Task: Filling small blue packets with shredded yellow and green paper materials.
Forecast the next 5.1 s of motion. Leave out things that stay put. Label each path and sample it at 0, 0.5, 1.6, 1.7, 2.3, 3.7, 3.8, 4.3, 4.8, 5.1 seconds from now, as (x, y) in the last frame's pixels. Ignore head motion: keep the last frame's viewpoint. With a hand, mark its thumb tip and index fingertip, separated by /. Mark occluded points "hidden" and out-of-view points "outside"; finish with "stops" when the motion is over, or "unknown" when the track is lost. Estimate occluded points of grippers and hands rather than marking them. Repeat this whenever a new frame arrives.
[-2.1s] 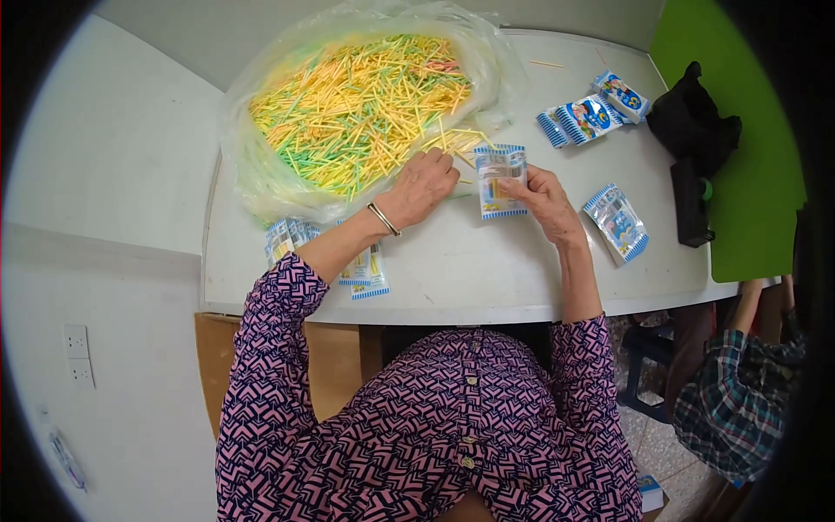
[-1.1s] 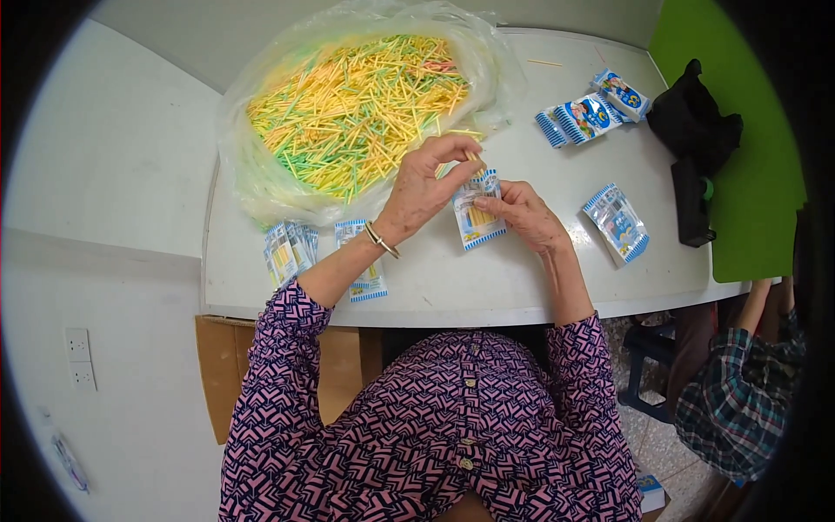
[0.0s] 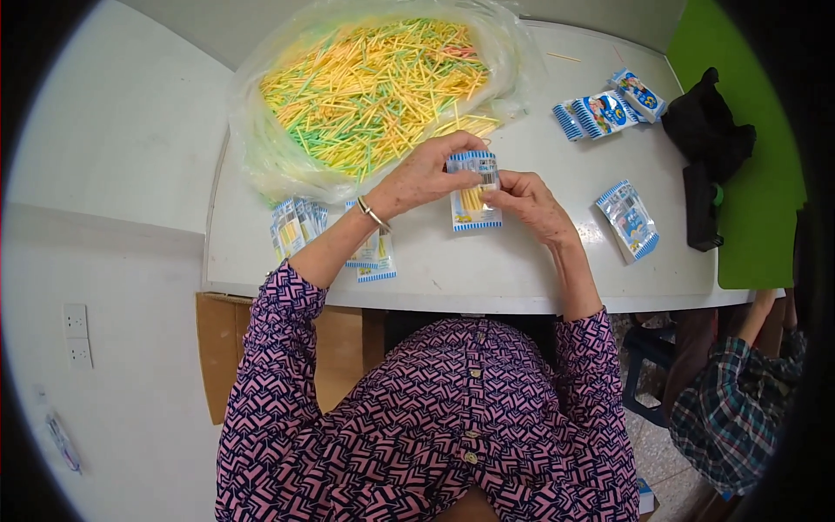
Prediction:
blue-striped clear packet: (474, 191) (459, 205) (358, 238) stops
blue-striped clear packet: (628, 219) (628, 219) (617, 206) (619, 210) (574, 200) (442, 199) (444, 199) (441, 201) (446, 195) (462, 161)
small pinch of yellow sticks: (472, 200) (456, 211) hidden hidden hidden hidden hidden hidden hidden hidden
left hand: (476, 176)/(482, 151) (459, 194)/(470, 163) (361, 221)/(365, 189) (371, 220)/(374, 186) (519, 197)/(524, 171) (373, 104)/(373, 96) (359, 92)/(359, 77) (367, 87)/(370, 74) (357, 87)/(353, 76) (358, 68)/(355, 72)
right hand: (484, 199)/(475, 191) (455, 222)/(451, 221) (603, 195)/(620, 180) (619, 203)/(636, 190) (594, 202)/(600, 184) (461, 196)/(459, 204) (461, 198)/(458, 205) (460, 198)/(454, 203) (463, 194)/(460, 203) (480, 168)/(477, 182)

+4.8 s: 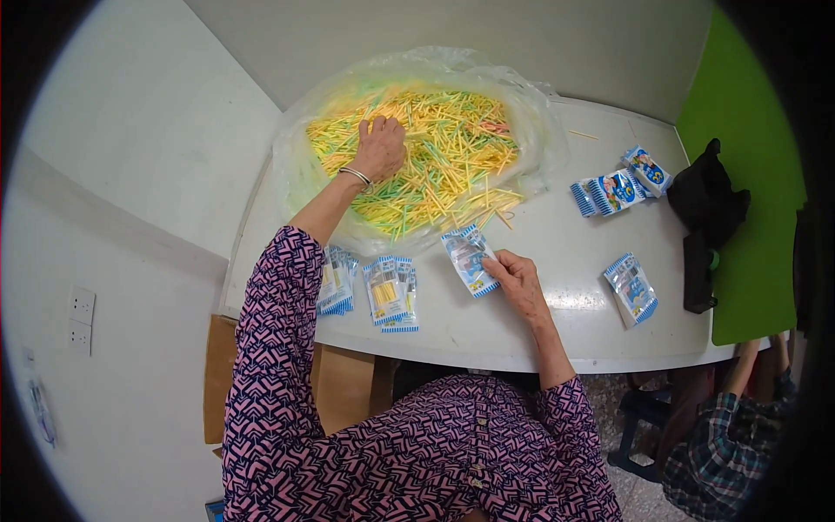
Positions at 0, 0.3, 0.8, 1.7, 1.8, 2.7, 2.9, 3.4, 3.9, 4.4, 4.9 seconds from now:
blue-striped clear packet: (472, 261) (491, 232) (481, 157) (482, 146) (482, 146) (500, 166) (486, 160) (484, 157) (473, 151) (461, 169) (459, 174)
bunch of yellow and green sticks: hidden (395, 122) (441, 166) (420, 153) (383, 121) (389, 113) (416, 146) (447, 175) (411, 140) (415, 148) (411, 139)
left hand: (398, 147)/(396, 137) (402, 131)/(398, 133) (437, 143)/(444, 146) (416, 130)/(425, 140) (399, 117)/(404, 128) (394, 128)/(394, 127) (421, 133)/(431, 137) (453, 157)/(454, 157) (403, 116)/(411, 121) (417, 127)/(425, 137) (417, 123)/(425, 133)
right hand: (486, 261)/(482, 269) (504, 239)/(500, 252) (475, 165)/(464, 157) (480, 156)/(471, 150) (481, 154)/(477, 151) (500, 174)/(497, 163) (486, 171)/(481, 161) (481, 162)/(474, 159) (476, 159)/(473, 153) (471, 176)/(465, 173) (472, 184)/(468, 190)

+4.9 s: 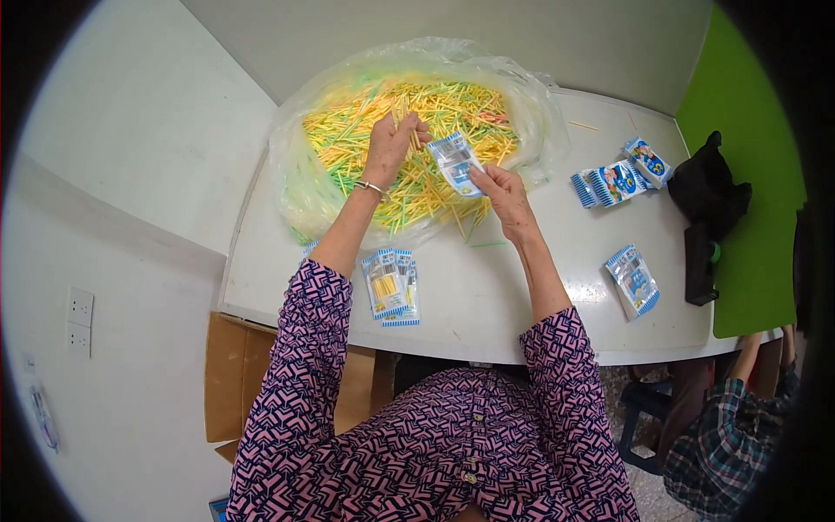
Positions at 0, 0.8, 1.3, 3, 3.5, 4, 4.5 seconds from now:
blue-striped clear packet: (458, 164) (466, 204) (470, 217) (464, 225) (366, 291) stops
blue-striped clear packet: (631, 279) (631, 279) (631, 279) (631, 279) (629, 273) (601, 247) (517, 256)
bunch of yellow and green sticks: (408, 130) (433, 154) (440, 169) (463, 234) (360, 299) hidden hidden
left hand: (415, 114)/(423, 123) (431, 120)/(450, 140) (449, 142)/(464, 164) (468, 215)/(476, 196) (408, 262)/(413, 245) (539, 240)/(536, 217) (509, 232)/(507, 229)
right hand: (471, 175)/(467, 181) (482, 209)/(472, 211) (486, 221)/(474, 222) (469, 237)/(461, 232) (631, 270)/(646, 259) (612, 251)/(622, 237) (528, 244)/(529, 239)

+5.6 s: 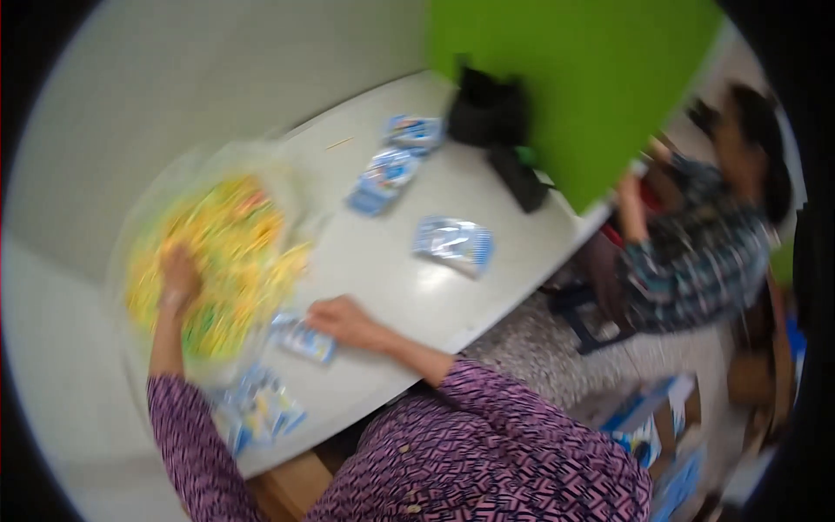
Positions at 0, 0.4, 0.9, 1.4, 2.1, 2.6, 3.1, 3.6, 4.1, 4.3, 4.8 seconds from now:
blue-striped clear packet: (303, 338) (305, 336) (303, 331) (270, 283) (251, 246) (254, 267) (256, 302) (272, 311) (266, 310) stops
bunch of yellow sticks: hidden hidden hidden (198, 269) (231, 275) (182, 258) (183, 271) (205, 284) (273, 309) (273, 312) (273, 306)
single yellow stick: hidden hidden hidden hidden hidden hidden hidden hidden (221, 301) (309, 412) (309, 412)
left hand: (185, 277)/(181, 256) (189, 273)/(186, 257) (176, 271)/(175, 263) (196, 261)/(202, 262) (249, 255)/(247, 250) (195, 249)/(205, 247) (184, 250)/(201, 252) (218, 264)/(253, 253) (263, 292)/(256, 264) (264, 292)/(249, 259) (270, 282)/(262, 257)
right hand: (303, 324)/(311, 325) (303, 322)/(312, 324) (303, 318)/(313, 320) (283, 274)/(286, 285) (270, 238)/(261, 237) (275, 249)/(273, 250) (277, 280)/(276, 287) (290, 289)/(284, 293) (293, 286)/(283, 282) (291, 287)/(281, 282) (287, 290)/(281, 287)

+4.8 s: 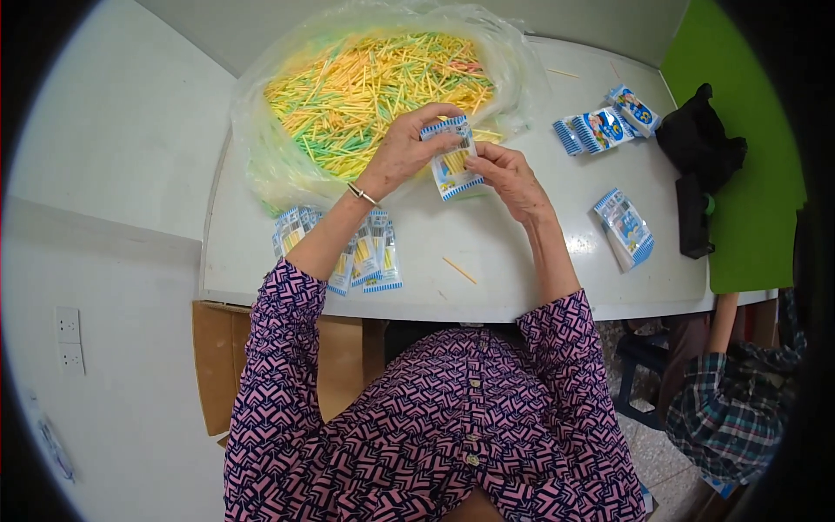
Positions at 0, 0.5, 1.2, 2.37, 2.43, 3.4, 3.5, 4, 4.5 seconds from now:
blue-striped clear packet: (451, 158) (472, 171) (487, 163) (465, 205) (463, 206) (365, 243) stops
blue-striped clear packet: (624, 228) (624, 228) (624, 228) (624, 228) (624, 228) (633, 217) (620, 211) (498, 187) (472, 196)
bunch of yellow sticks: (454, 163) (471, 176) (486, 169) (465, 209) (463, 209) (366, 245) stops
single yellow stick: (459, 270) (459, 270) hidden (473, 159) (473, 159) hidden hidden hidden hidden
left hand: (459, 142)/(461, 118) (471, 153)/(474, 131) (438, 292)/(456, 276) (456, 175)/(476, 153) (461, 175)/(480, 150) (430, 207)/(434, 192) (479, 200)/(483, 179) (484, 187)/(481, 176) (458, 181)/(459, 176)
right hand: (469, 160)/(458, 154) (465, 183)/(458, 178) (482, 175)/(474, 174) (461, 216)/(461, 221) (461, 217)/(463, 222) (642, 213)/(649, 203) (631, 204)/(637, 190) (510, 196)/(519, 176) (480, 188)/(479, 195)

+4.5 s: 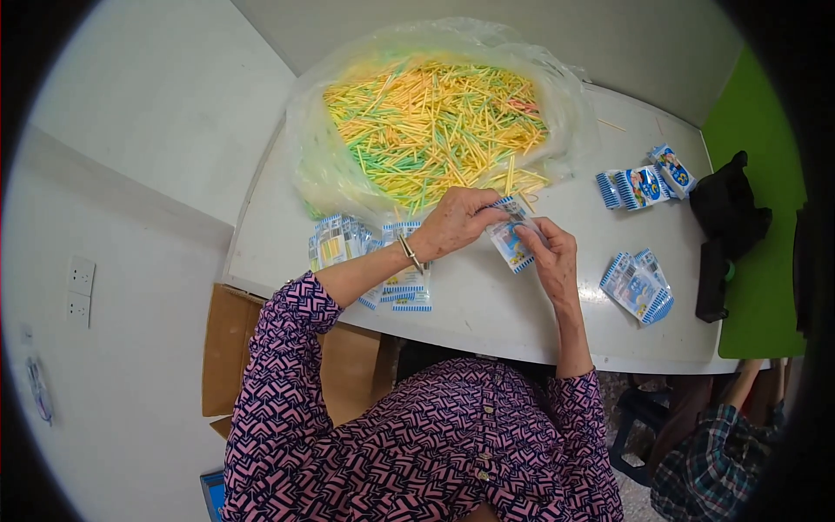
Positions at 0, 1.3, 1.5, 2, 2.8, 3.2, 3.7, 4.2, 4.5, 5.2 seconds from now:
blue-striped clear packet: (514, 235) (515, 230) (519, 224) (535, 164) (542, 146) (560, 149) (551, 145) (548, 149) (543, 153) (557, 185)
bunch of yellow sticks: hidden hidden hidden (449, 127) (478, 127) (512, 152) (490, 147) (501, 154) (510, 143) (460, 171)
left hand: (502, 217)/(502, 213) (408, 121)/(406, 114) (400, 109)/(396, 107) (447, 105)/(452, 109) (495, 118)/(495, 120) (529, 151)/(520, 139) (495, 128)/(495, 127) (517, 138)/(513, 138) (526, 141)/(526, 145) (450, 183)/(456, 175)
right hand: (521, 227)/(519, 234) (519, 226)/(516, 233) (522, 221)/(520, 235) (531, 166)/(523, 159) (540, 150)/(526, 140) (549, 150)/(538, 137) (544, 147)/(534, 136) (541, 148)/(527, 138) (536, 152)/(525, 142) (554, 185)/(549, 176)

